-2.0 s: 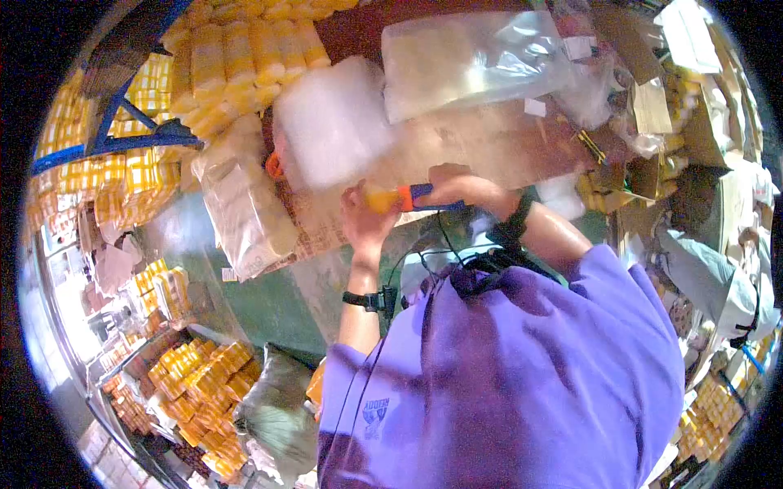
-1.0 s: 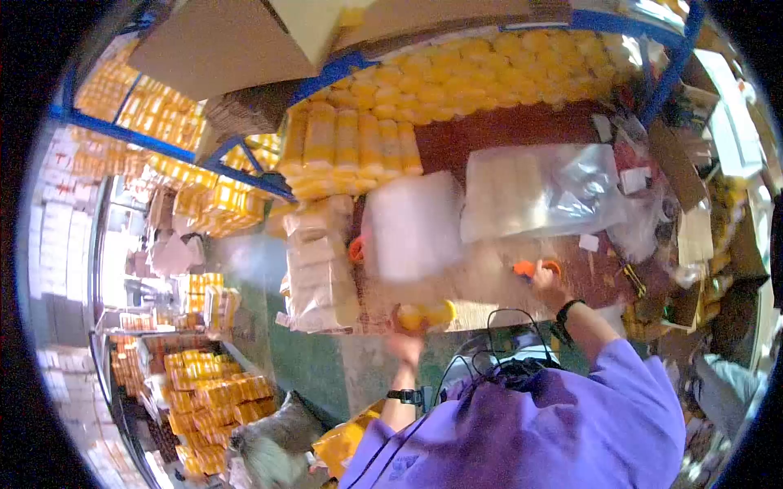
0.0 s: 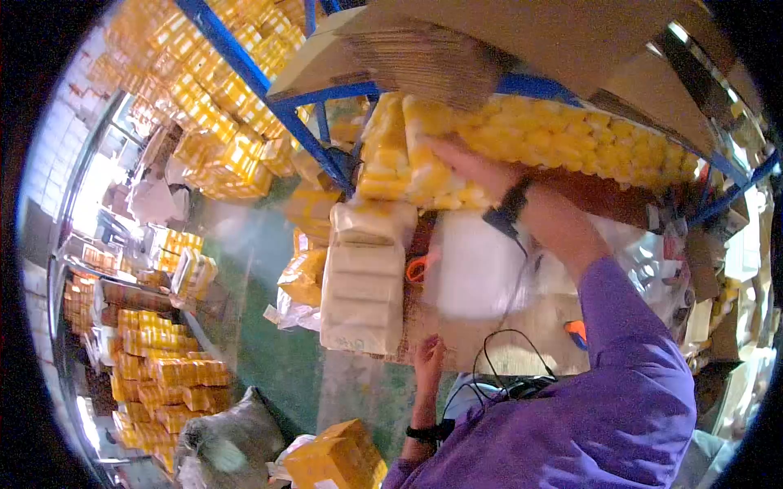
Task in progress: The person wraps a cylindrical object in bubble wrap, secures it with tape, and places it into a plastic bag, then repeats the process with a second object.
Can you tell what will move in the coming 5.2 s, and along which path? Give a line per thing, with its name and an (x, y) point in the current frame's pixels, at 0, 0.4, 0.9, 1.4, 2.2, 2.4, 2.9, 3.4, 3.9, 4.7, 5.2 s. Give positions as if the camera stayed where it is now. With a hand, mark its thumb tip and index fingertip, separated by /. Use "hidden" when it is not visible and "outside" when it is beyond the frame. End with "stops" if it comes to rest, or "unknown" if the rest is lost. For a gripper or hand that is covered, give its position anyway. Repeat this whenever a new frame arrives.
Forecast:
wrapped roll with yellow tape bands: (428, 137) (392, 123) hidden hidden hidden hidden hidden hidden hidden hidden hidden
cream cylindrical roll: hidden hidden hidden (597, 253) (614, 322) (589, 344) (551, 389) (578, 419) (577, 426) (573, 401) (555, 389)
clear bubble wrap sleeve: hidden hidden hidden hidden hidden (482, 267) (461, 319) (503, 356) (529, 363) (533, 353) (521, 340)
left hand: (439, 343)/(436, 335) (405, 335)/(401, 328) (469, 311)/(468, 303) (556, 309)/(553, 296) (456, 304)/(449, 287) (453, 300)/(452, 296) (480, 341)/(471, 338) (505, 362)/(497, 360) (534, 371)/(526, 366) (563, 390)/(558, 385) (495, 351)/(517, 341)
right hand: (432, 146)/(416, 144) (400, 119)/(393, 117) (598, 270)/(598, 268) (590, 281)/(592, 270) (626, 346)/(615, 346) (593, 371)/(592, 356) (580, 416)/(563, 395) (596, 414)/(573, 413) (594, 420)/(579, 417) (570, 411)/(565, 375) (559, 401)/(560, 370)

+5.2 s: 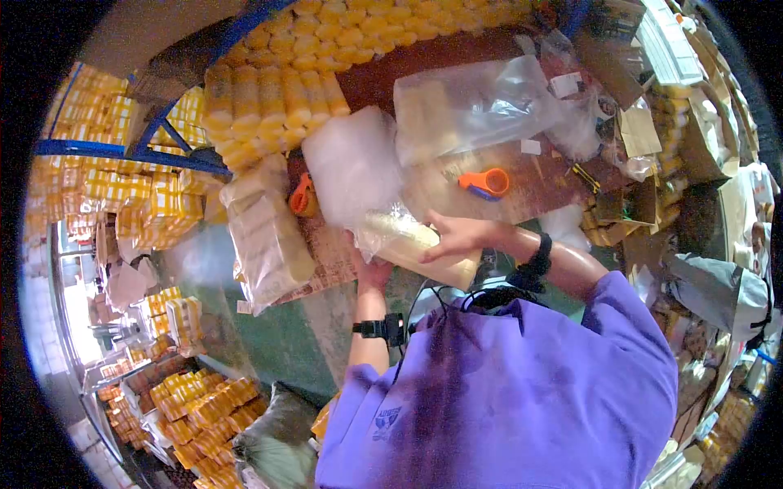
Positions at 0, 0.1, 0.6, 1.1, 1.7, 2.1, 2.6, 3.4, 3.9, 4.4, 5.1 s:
cream cylindrical roll: (421, 248) (415, 248) (418, 241) (416, 241) (412, 239) (418, 238) (397, 230) (419, 225) (424, 222) (409, 225) (423, 214)
clear bubble wrap sleeve: (373, 214) (376, 217) (389, 220) (412, 213) (415, 234) (420, 238) (404, 228) (419, 226) (426, 219) (412, 224) (423, 212)
left hand: (342, 234)/(372, 217) (345, 231)/(375, 217) (351, 230)/(373, 216) (393, 219)/(422, 213) (392, 229)/(425, 225) (414, 242)/(427, 236) (385, 250)/(361, 248) (398, 231)/(396, 228) (400, 223)/(399, 218) (413, 246)/(407, 246) (431, 235)/(417, 205)
right hand: (424, 260)/(426, 226) (415, 256)/(426, 222) (406, 250)/(414, 214) (420, 218)/(437, 219) (426, 252)/(429, 241) (432, 234)/(440, 227) (422, 222)/(421, 222) (434, 225)/(441, 223) (437, 197)/(446, 191) (417, 231)/(422, 212) (476, 200)/(486, 182)

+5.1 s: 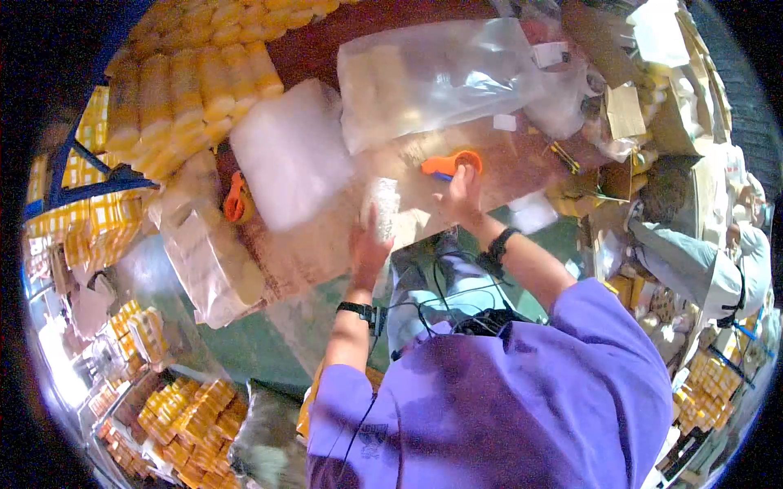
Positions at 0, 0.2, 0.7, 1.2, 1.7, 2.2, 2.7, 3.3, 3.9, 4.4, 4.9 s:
orange and blue tape dispenser: (454, 165) (452, 164) (402, 224) (398, 219) (399, 220) (401, 224) (399, 226) (393, 232) (382, 231) (387, 233) (388, 236)
cream cylindrical roll: (382, 213) (376, 219) (369, 238) (365, 238) (367, 224) (372, 222) (366, 219) (366, 224) (360, 221) stops
clear bubble wrap sleeve: (382, 210) (377, 217) (369, 238) (365, 238) (367, 224) (372, 222) (366, 219) (366, 224) (360, 221) stops
left hand: (393, 235)/(374, 203) (387, 240)/(375, 214) (389, 244)/(378, 225) (386, 240)/(364, 208) (383, 232)/(360, 201) (384, 243)/(358, 212) (380, 236)/(357, 209) (380, 249)/(350, 214) (376, 236)/(348, 209) (380, 245)/(347, 215) (374, 242)/(345, 213)
right hand: (444, 190)/(456, 169) (446, 181)/(454, 163) (399, 222)/(419, 235) (390, 219)/(419, 226) (389, 221)/(421, 229) (389, 223)/(420, 231) (386, 227)/(413, 231) (382, 234)/(410, 240) (373, 233)/(402, 239) (377, 235)/(405, 240) (378, 238)/(408, 237)

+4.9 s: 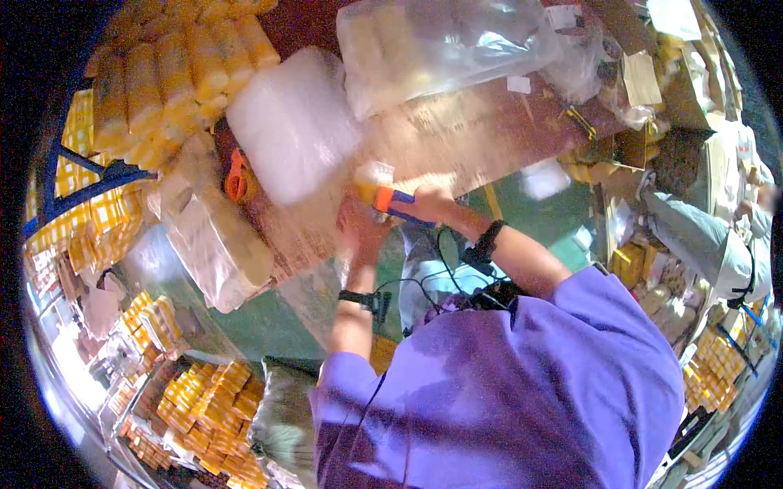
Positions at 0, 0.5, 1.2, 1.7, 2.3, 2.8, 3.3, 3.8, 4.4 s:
orange and blue tape dispenser: (401, 204) (404, 202) (407, 203) (414, 206) (405, 194) (470, 142) (464, 142) (437, 190) (406, 205)
cream cylindrical roll: (368, 192) (361, 194) (361, 191) (370, 187) (370, 181) (370, 184) (379, 195) (397, 182) (398, 180)
clear bubble wrap sleeve: (368, 192) (361, 194) (361, 191) (370, 187) (370, 181) (370, 184) (379, 195) (397, 182) (398, 180)
left hand: (387, 211)/(354, 183) (370, 212)/(347, 181) (372, 211)/(348, 180) (389, 198)/(356, 173) (388, 196)/(363, 176) (382, 196)/(352, 170) (393, 217)/(372, 198) (393, 211)/(379, 199) (391, 221)/(388, 214)
right hand: (390, 207)/(422, 204) (389, 204)/(417, 211) (397, 208)/(426, 208) (397, 206)/(427, 210) (392, 198)/(409, 200) (458, 143)/(466, 140) (457, 156)/(474, 142) (434, 201)/(443, 196) (399, 210)/(416, 216)

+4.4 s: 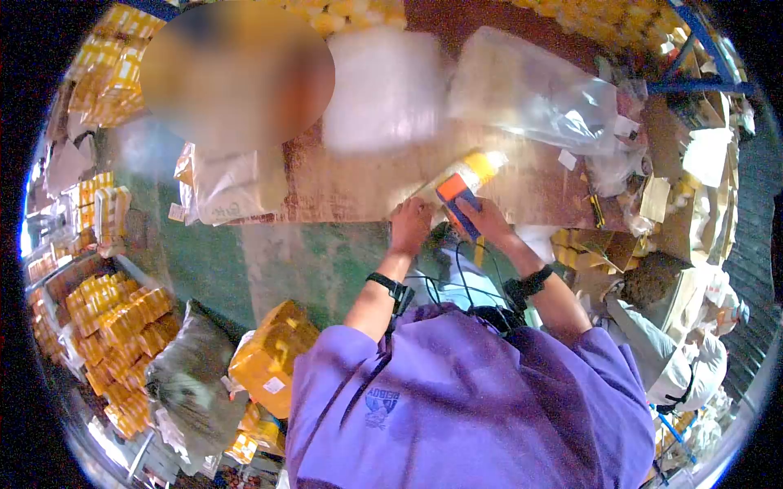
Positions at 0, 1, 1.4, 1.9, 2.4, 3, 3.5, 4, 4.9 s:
orange and blue tape dispenser: (461, 203) (458, 214) (457, 215) (455, 206) (450, 207) (446, 205) (442, 204) (439, 204) (428, 209)
cream cylindrical roll: (453, 182) (457, 183) (462, 179) (461, 174) (452, 173) (440, 170) (435, 166) (431, 166) (411, 168)
clear bubble wrap sleeve: (453, 182) (457, 183) (462, 179) (461, 174) (452, 173) (440, 170) (435, 166) (431, 166) (411, 168)
left hand: (428, 214)/(427, 207) (448, 224)/(440, 184) (442, 214)/(435, 178) (442, 210)/(426, 176) (435, 209)/(420, 182) (433, 213)/(409, 182) (431, 208)/(405, 179) (432, 210)/(402, 184) (410, 215)/(380, 184)
right hand: (458, 203)/(460, 218) (453, 213)/(466, 230) (455, 214)/(466, 232) (450, 209)/(464, 224) (447, 211)/(462, 227) (440, 212)/(463, 219) (436, 211)/(457, 217) (434, 211)/(458, 214) (423, 219)/(447, 215)

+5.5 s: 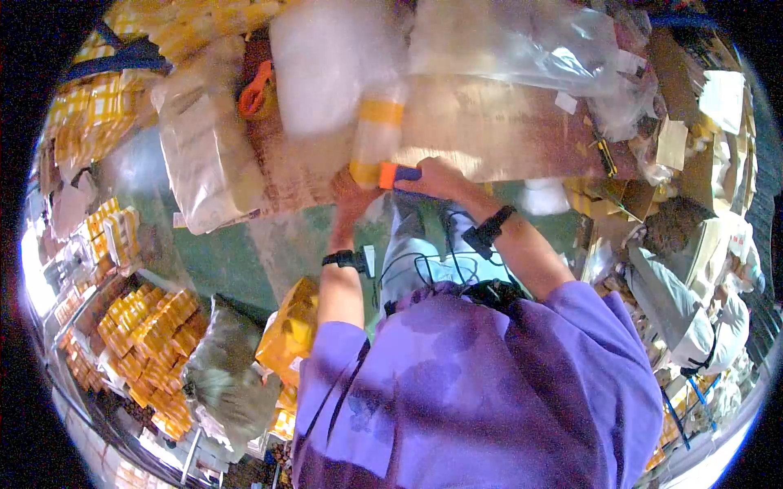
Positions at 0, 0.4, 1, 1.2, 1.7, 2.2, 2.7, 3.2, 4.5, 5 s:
orange and blue tape dispenser: (404, 177) (402, 175) (405, 185) (416, 187) (425, 190) (422, 191) (417, 189) (474, 141) (500, 142) (500, 142)
cream cylindrical roll: (374, 137) (377, 134) (379, 147) (379, 148) (383, 147) (389, 146) (387, 147) (384, 144) (435, 162) (402, 150)
clear bubble wrap sleeve: (374, 137) (377, 134) (379, 147) (379, 148) (383, 147) (389, 146) (387, 147) (384, 144) (431, 164) (399, 151)
left hand: (388, 189)/(356, 161) (386, 178)/(351, 158) (396, 199)/(353, 166) (396, 202)/(352, 165) (398, 193)/(353, 165) (407, 189)/(373, 164) (407, 185)/(369, 173) (404, 185)/(362, 155) (410, 199)/(401, 175) (427, 165)/(393, 149)
right hand: (398, 192)/(425, 182) (395, 189)/(421, 180) (398, 199)/(425, 188) (406, 199)/(437, 188) (417, 199)/(442, 188) (413, 194)/(438, 191) (409, 185)/(421, 187) (460, 151)/(472, 149) (449, 192)/(435, 134) (429, 191)/(412, 119)

